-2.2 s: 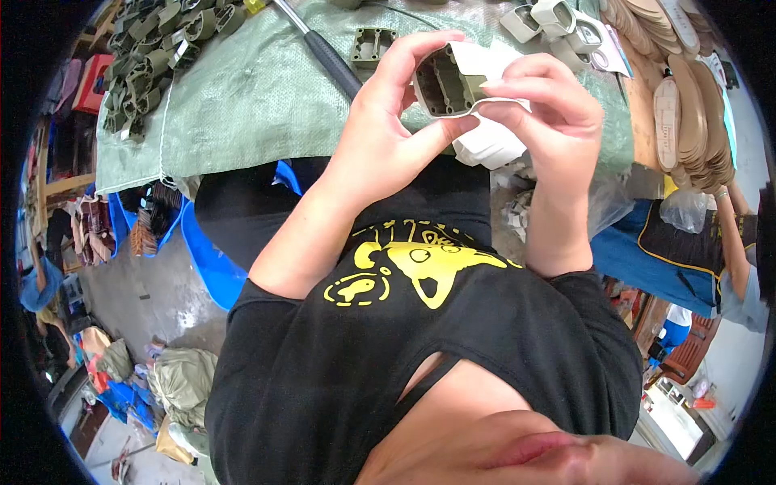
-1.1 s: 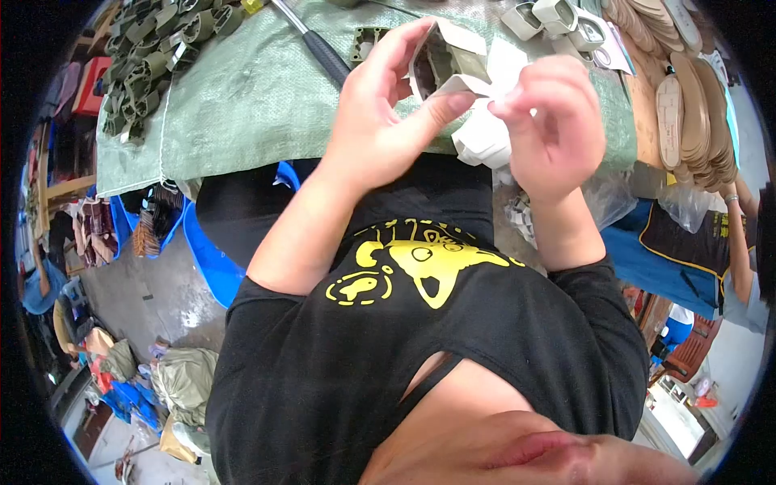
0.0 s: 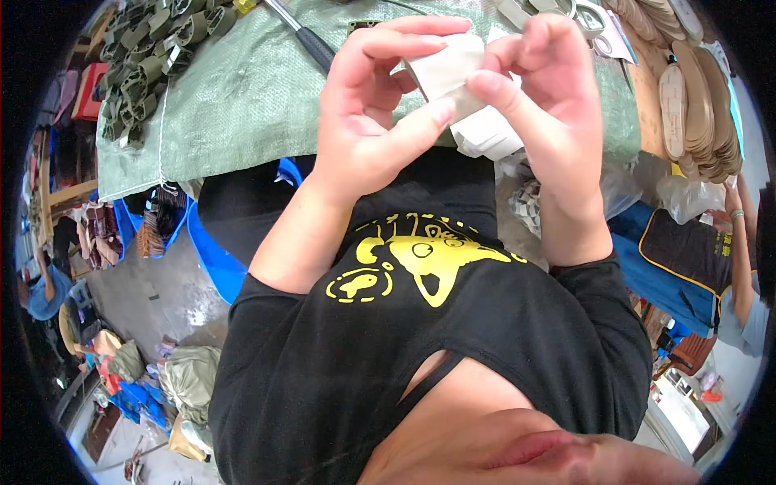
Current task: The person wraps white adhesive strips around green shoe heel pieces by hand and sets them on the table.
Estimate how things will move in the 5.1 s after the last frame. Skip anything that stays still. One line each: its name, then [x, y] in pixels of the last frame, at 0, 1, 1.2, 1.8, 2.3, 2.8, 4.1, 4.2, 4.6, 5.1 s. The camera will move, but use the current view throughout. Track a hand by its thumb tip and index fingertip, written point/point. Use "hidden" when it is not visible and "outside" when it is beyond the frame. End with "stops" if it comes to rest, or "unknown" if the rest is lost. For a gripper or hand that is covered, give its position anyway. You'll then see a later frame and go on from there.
green heel piece wrapped in white: [446, 73] [584, 71] stops
green heel piece: hidden hidden hidden outside [379, 51] [486, 151] [393, 65] [403, 55] [414, 60] [438, 73]
white adhesive strip: hidden [498, 111] [498, 111] [509, 98] [510, 89] [557, 76] [597, 123] [603, 116] [584, 116] [567, 129]
left hand: [449, 108]/[438, 41] outside outside outside [374, 74]/[367, 33] [479, 202]/[499, 112] [328, 52]/[394, 24] [337, 43]/[396, 22] [358, 47]/[427, 27] [397, 71]/[426, 31]
right hand: [484, 89]/[506, 30] [506, 138]/[499, 91] [511, 124]/[503, 93] [529, 93]/[516, 85] [543, 88]/[526, 84] [615, 73]/[563, 27] [590, 139]/[579, 108] [544, 126]/[535, 97] [527, 124]/[524, 103] [529, 141]/[528, 133]

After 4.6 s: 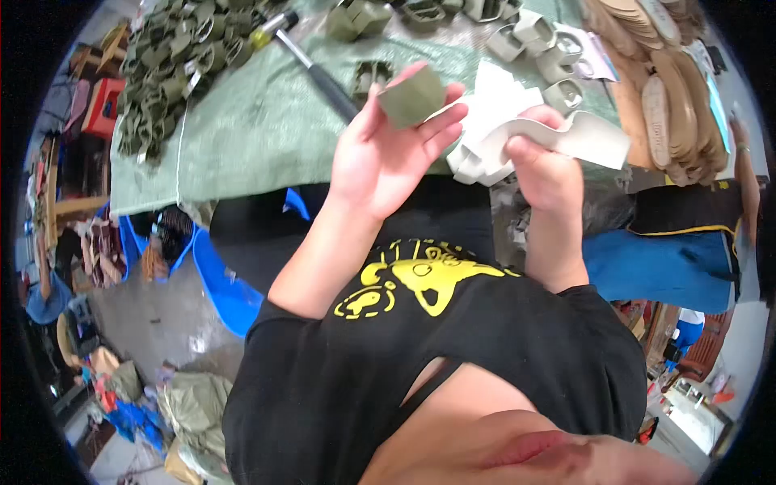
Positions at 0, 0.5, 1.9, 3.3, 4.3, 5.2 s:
green heel piece: [412, 96] [433, 107] [434, 137] [422, 127] [449, 120] [443, 109]
white adhesive strip: [558, 133] [541, 145] [528, 116] [506, 126] [506, 113] [473, 133]
left hand: [366, 85]/[422, 67] [399, 105]/[422, 70] [452, 167]/[428, 90] [448, 161]/[402, 78] [442, 157]/[425, 84] [451, 150]/[440, 95]
right hand: [509, 145]/[506, 128] [509, 158]/[509, 152] [502, 116]/[472, 100] [497, 88]/[478, 66] [486, 100]/[459, 85] [458, 130]/[452, 108]

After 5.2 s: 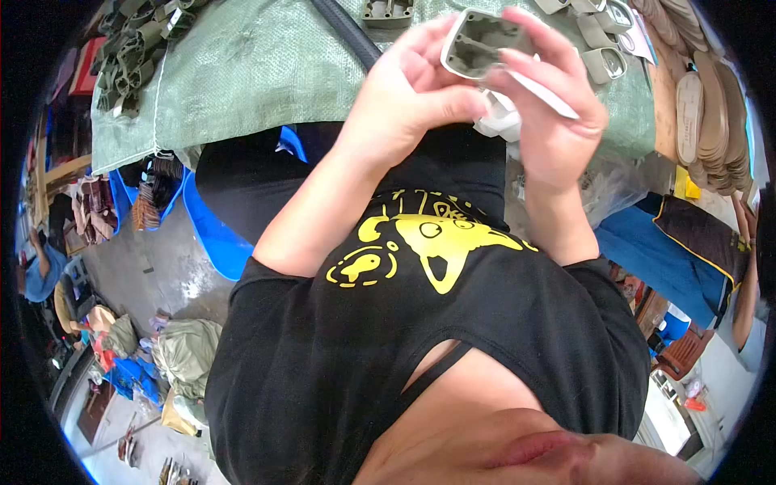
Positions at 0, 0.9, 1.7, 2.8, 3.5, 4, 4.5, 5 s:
green heel piece: [485, 46] [482, 59] [480, 64] [609, 10] outside stops
green heel piece: [388, 11] [388, 11] [388, 11] [388, 11] outside [710, 281] [752, 246] hidden
white adhesive strip: [521, 82] [502, 99] [484, 61] [601, 7] outside stops
left hand: [493, 99]/[481, 29] [494, 112]/[481, 28] [488, 109]/[481, 18] [452, 25]/outside unknown
right hand: [502, 75]/[498, 47] [516, 116]/[525, 89] [502, 87]/[512, 76] [606, 21]/outside outside [238, 156]/[218, 177] [175, 119]/[177, 171] [150, 121]/[162, 161]

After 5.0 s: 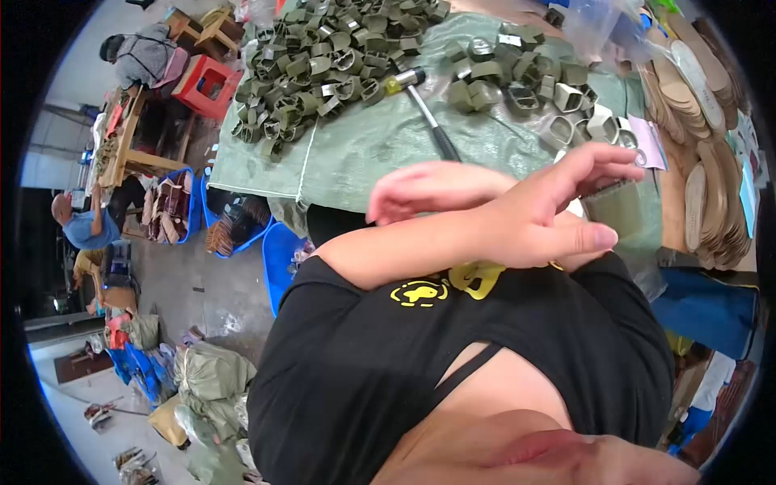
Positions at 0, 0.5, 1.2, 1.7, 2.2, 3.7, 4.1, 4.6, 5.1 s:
green heel piece: [612, 211] [436, 142] [521, 174] [526, 154] [498, 133] [514, 159] stops
white adhesive strip: hidden [553, 210] [604, 185] [553, 179] [551, 183] [559, 166] [559, 164] [566, 175] [553, 185]
left hand: [608, 245]/[632, 152] [404, 119]/[440, 115] [496, 148]/[534, 170] [534, 165]/[531, 140] [490, 134]/[507, 122] [510, 160]/[511, 147] [511, 161]/[513, 147] [526, 172]/[525, 145] [524, 178]/[520, 141]
right hand: [384, 197]/[370, 217] [554, 234]/[560, 207] [616, 179]/[606, 180] [572, 160]/[562, 159] [536, 183]/[522, 176] [556, 162]/[555, 146] [553, 163]/[556, 148] [565, 160]/[557, 143] [541, 163]/[539, 146]

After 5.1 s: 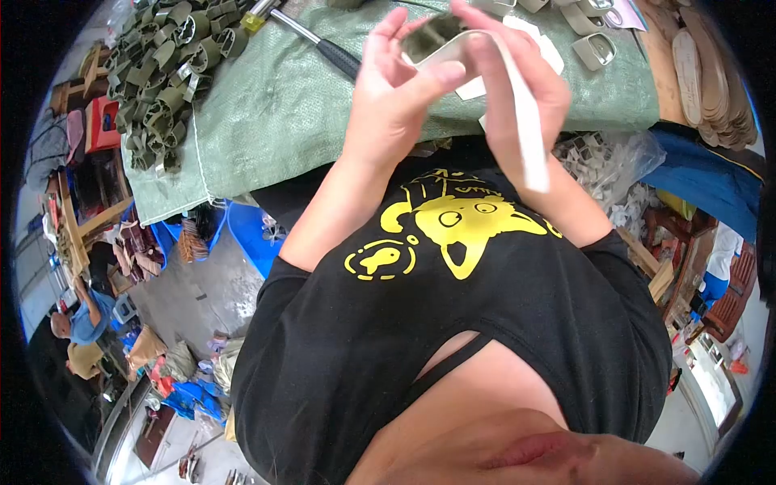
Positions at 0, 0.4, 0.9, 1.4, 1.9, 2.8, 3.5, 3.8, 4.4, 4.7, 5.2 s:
green heel piece: [433, 39] [443, 39] [434, 55] [451, 30] [440, 59] [463, 76] outside outside outside stops
white adhesive strip: [509, 73] [531, 45] [502, 43] [515, 49] [478, 49] [475, 69] outside outside outside stops
left hand: [453, 74]/[432, 18] [445, 81]/[418, 16] [474, 75]/[405, 13] [447, 60]/outside [479, 85]/[433, 28] [477, 114]/[461, 45] outside outside outside outside outside
right hand: [476, 41]/[465, 16] [483, 31]/[469, 7] [482, 38]/[460, 24] [472, 51]/[473, 15] [471, 45]/[467, 20] [465, 109]/[442, 23] outside outside [498, 116]/[506, 85] stops

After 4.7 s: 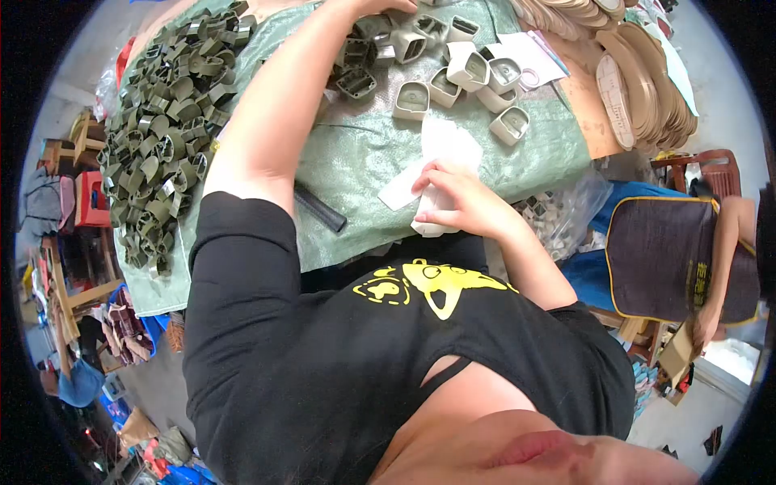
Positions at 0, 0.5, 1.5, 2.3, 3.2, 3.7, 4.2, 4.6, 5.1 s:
green heel piece: hidden hidden hidden hidden [295, 88] [274, 120] [302, 184] [309, 178] [347, 175]
white adhesive strip: [434, 209] [434, 209] [434, 209] [441, 206] [476, 149] [483, 158] [395, 175] [397, 174] [431, 163]
left hand: [410, 5]/outside [313, 32]/[304, 18] outside [314, 112]/[306, 49] [300, 102]/[288, 68] [278, 135]/[268, 82] [292, 205]/[318, 168] [337, 210]/[302, 158] [336, 209]/[320, 159]
right hand: [423, 221]/[422, 193] [423, 222]/[421, 196] [431, 216]/[423, 190] [443, 231]/[445, 203] [482, 148]/[472, 150] [463, 172]/[456, 150] [403, 167]/[383, 182] [362, 201]/[351, 190] [414, 174]/[407, 136]

